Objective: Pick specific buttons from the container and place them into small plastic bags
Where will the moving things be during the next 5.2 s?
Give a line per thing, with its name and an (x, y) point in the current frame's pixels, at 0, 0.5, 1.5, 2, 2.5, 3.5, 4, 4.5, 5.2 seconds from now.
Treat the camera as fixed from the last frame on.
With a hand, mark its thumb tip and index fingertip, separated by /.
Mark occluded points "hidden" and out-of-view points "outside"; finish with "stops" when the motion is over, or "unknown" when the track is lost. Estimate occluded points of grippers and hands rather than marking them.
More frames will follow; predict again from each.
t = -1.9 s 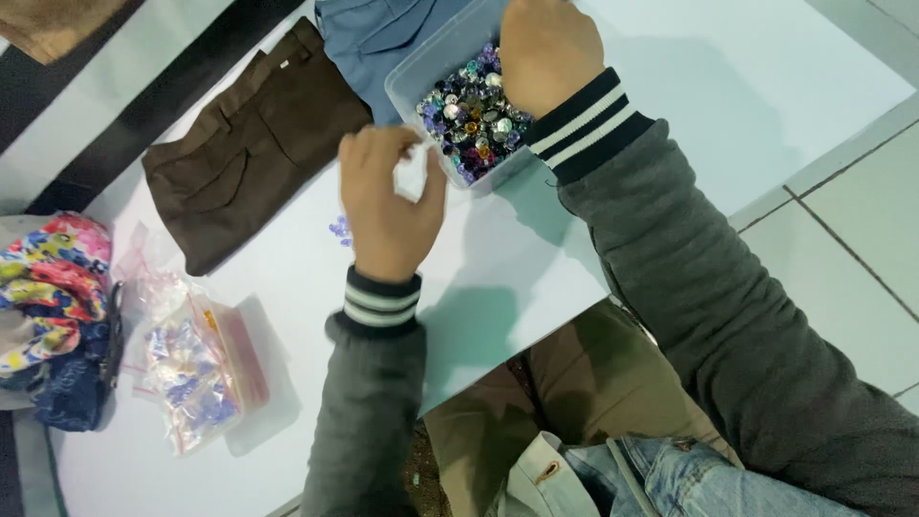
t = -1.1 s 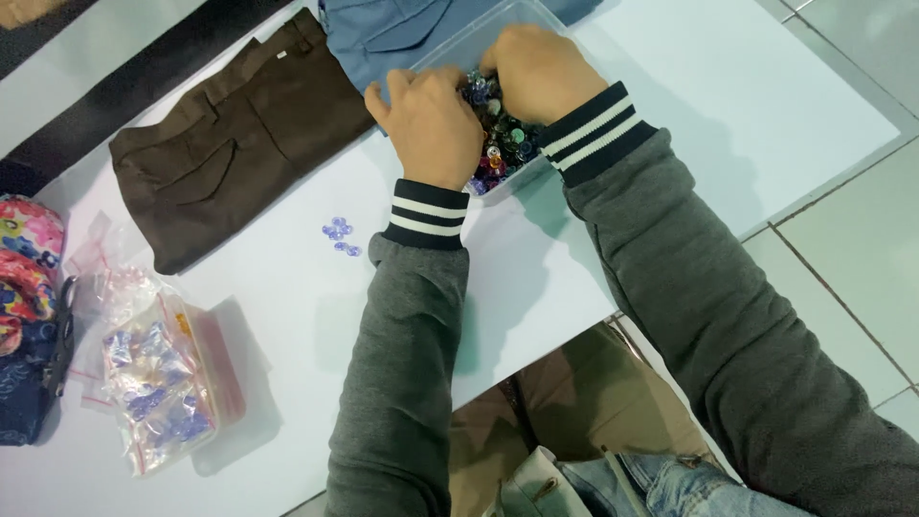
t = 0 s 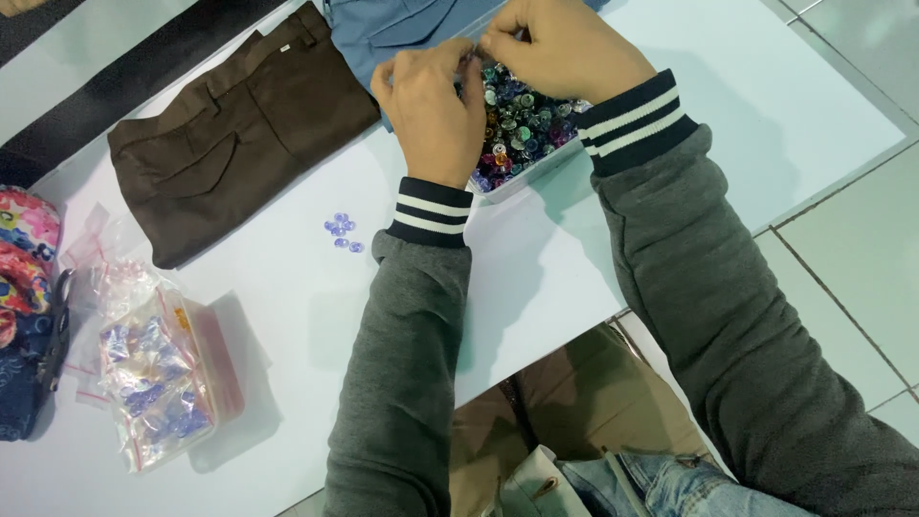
purple button: (475, 52) (467, 72) (388, 114) (321, 281) (351, 277) (353, 274) (353, 274) (350, 274) (357, 270)
purple button: hidden hidden hidden (362, 236) (365, 268) (357, 258) (365, 264) stops
left hand: (466, 63)/(475, 52) (466, 83)/(479, 76) (388, 127)/(385, 113) (323, 291)/(322, 279) (353, 285)/(351, 273) (337, 282)/(336, 255) (332, 273)/(330, 242) (341, 289)/(341, 276) (339, 276)/(341, 254)

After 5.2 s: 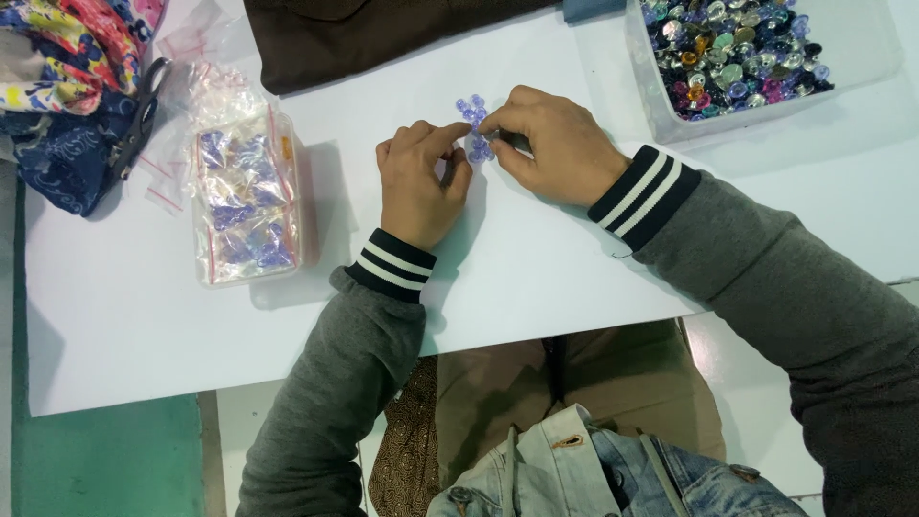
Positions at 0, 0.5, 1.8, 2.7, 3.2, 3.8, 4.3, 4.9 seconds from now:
small clear zip bag: hidden hidden hidden (152, 189) (312, 52) (506, 35) (498, 37) (430, 57)
left hand: (459, 156)/(470, 133) (456, 147)/(465, 113) (456, 188)/(446, 210) (179, 185)/(180, 184) (266, 95)/(289, 101) (473, 67)/(482, 69) (462, 67)/(469, 74) (463, 68)/(461, 83)
right hand: (492, 141)/(479, 130) (496, 128)/(480, 106) (501, 132)/(490, 109) (506, 135)/(499, 114) (508, 119)/(500, 84) (522, 55)/(523, 86) (532, 58)/(551, 26) (467, 90)/(451, 44)

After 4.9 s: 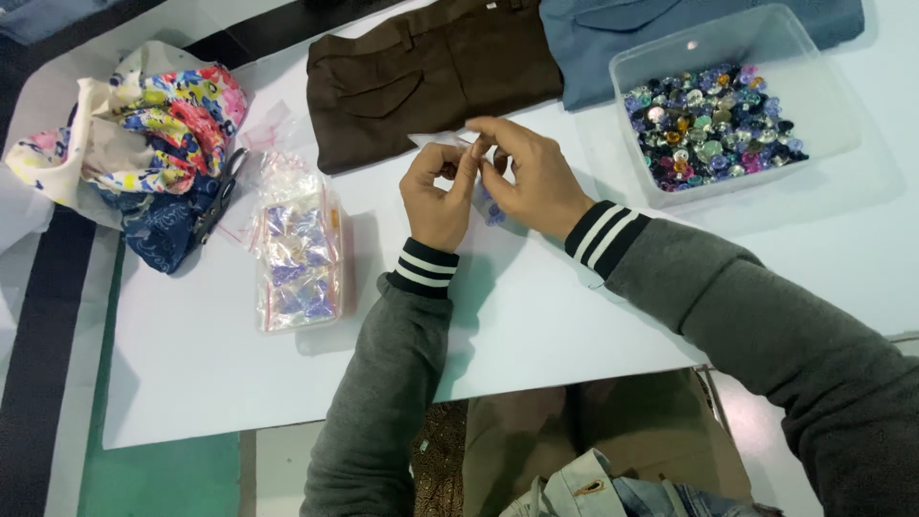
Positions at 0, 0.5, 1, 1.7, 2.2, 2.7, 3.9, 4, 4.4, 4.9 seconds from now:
small clear zip bag: (449, 141) (452, 145) (472, 149) (490, 153) (492, 156) (490, 161) (457, 157) (462, 157) (437, 148) (448, 159)
left hand: (476, 148)/(476, 159) (474, 156)/(480, 165) (483, 174)/(482, 187) (509, 162)/(489, 121) (517, 165)/(485, 124) (518, 172)/(486, 136) (486, 161)/(457, 125) (493, 164)/(464, 126) (464, 148)/(429, 116) (474, 155)/(440, 122)
right hand: (481, 165)/(466, 131) (494, 152)/(474, 144) (502, 132)/(492, 132) (502, 145)/(501, 138) (502, 143)/(503, 138) (503, 142)/(504, 141) (497, 136)/(483, 128) (494, 133)/(481, 124) (501, 159)/(483, 150) (496, 196)/(485, 192)

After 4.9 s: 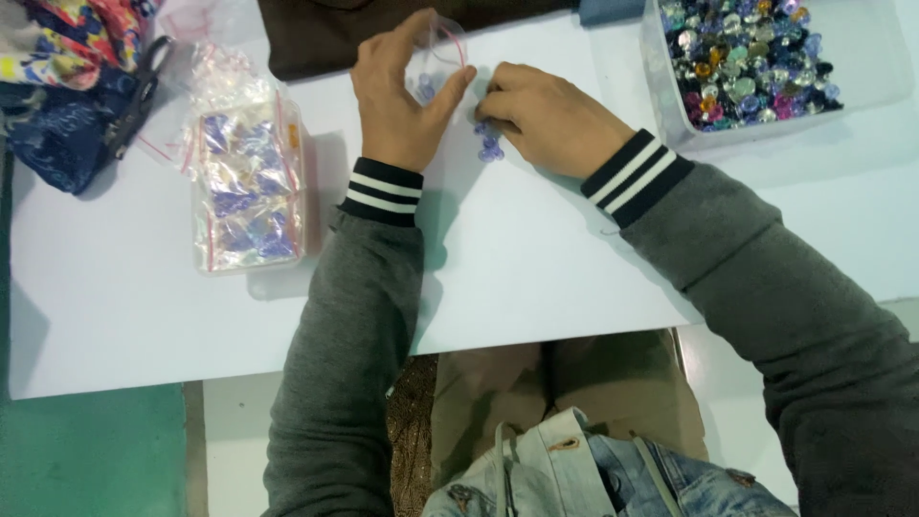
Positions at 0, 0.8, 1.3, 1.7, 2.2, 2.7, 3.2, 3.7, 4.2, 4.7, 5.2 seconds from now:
small clear zip bag: (438, 68) (474, 74) (425, 55) (431, 59) (430, 56) (456, 70) (448, 63) (441, 59) (488, 76) (503, 114) (520, 108)
purple button: (490, 144) (490, 144) (490, 144) (491, 129) (486, 116) (509, 53) hidden hidden hidden hidden hidden
left hand: (471, 65)/(431, 15) (508, 83)/(475, 19) (460, 54)/(415, 2) (468, 61)/(424, 10) (467, 63)/(426, 13) (493, 77)/(458, 18) (485, 64)/(443, 11) (477, 58)/(432, 5) (522, 89)/(494, 27) (493, 82)/(497, 57) (477, 88)/(475, 71)
right hand: (490, 121)/(477, 115) (519, 32)/(499, 18) (499, 137)/(464, 132) (491, 130)/(483, 125) (492, 122)/(484, 116) (511, 60)/(505, 48) (516, 55)/(507, 47) (492, 141)/(486, 135) (512, 51)/(505, 19) (510, 76)/(512, 83) (517, 81)/(513, 37)

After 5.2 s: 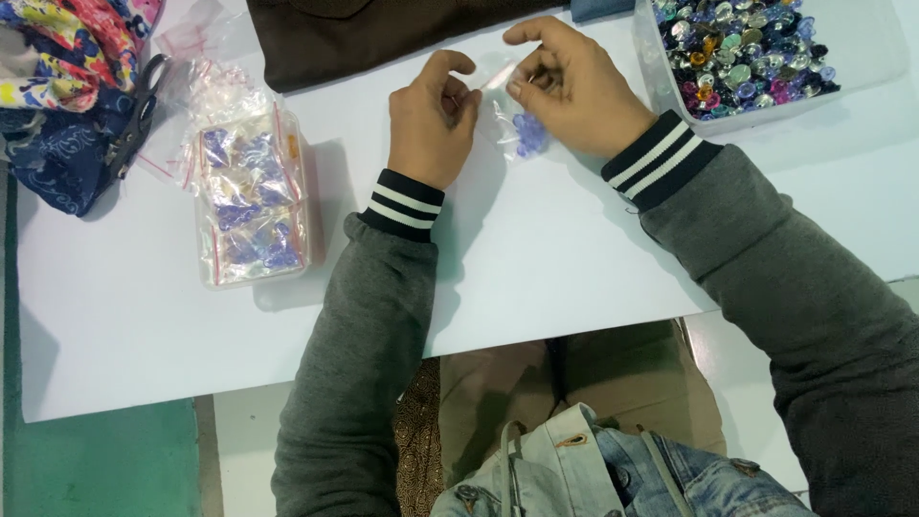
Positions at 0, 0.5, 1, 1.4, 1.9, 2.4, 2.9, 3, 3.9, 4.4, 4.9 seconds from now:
small clear zip bag: (517, 112) (494, 114) (502, 103) (521, 96) (542, 87) (475, 114) (267, 206) (266, 207) (250, 202) stops
left hand: (474, 95)/(470, 78) (462, 100)/(462, 93) (469, 91)/(463, 85) (506, 93)/(481, 66) (521, 112)/(525, 112) (425, 141)/(409, 111) (217, 230)/(184, 215) (217, 229)/(187, 217) (129, 251)/(124, 205) (441, 108)/(454, 84) (499, 65)/(517, 62)
right hand: (513, 86)/(507, 44) (505, 105)/(503, 100) (500, 113)/(496, 48) (521, 96)/(513, 86) (544, 78)/(553, 65) (481, 133)/(479, 75) (292, 228)/(280, 165) (286, 233)/(279, 166) (294, 237)/(302, 140) (471, 35)/(488, 56) (513, 121)/(514, 144)

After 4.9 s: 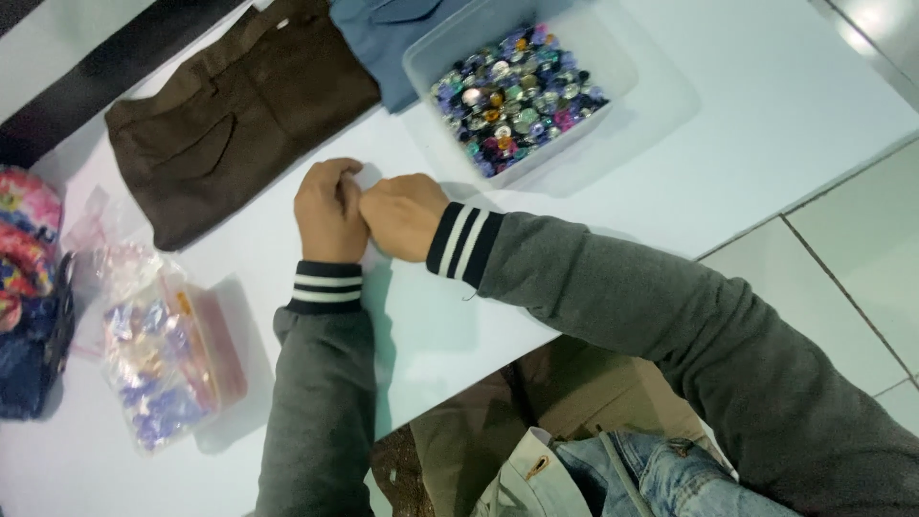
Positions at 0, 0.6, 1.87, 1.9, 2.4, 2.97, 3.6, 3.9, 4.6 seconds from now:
left hand: (341, 178)/(358, 168) (362, 175)/(363, 162) (428, 58)/(440, 37) (428, 59)/(442, 40) (428, 75)/(451, 58) (424, 79)/(447, 65) (432, 71)/(449, 49) (441, 56)/(440, 24) (450, 59)/(448, 42)
right hand: (380, 213)/(390, 232) (527, 49)/(501, 32) (495, 21)/(516, 40) (493, 20)/(509, 33) (508, 45)/(503, 59) (487, 84)/(475, 65) (479, 34)/(481, 24) (441, 57)/(438, 50) (512, 63)/(520, 49)

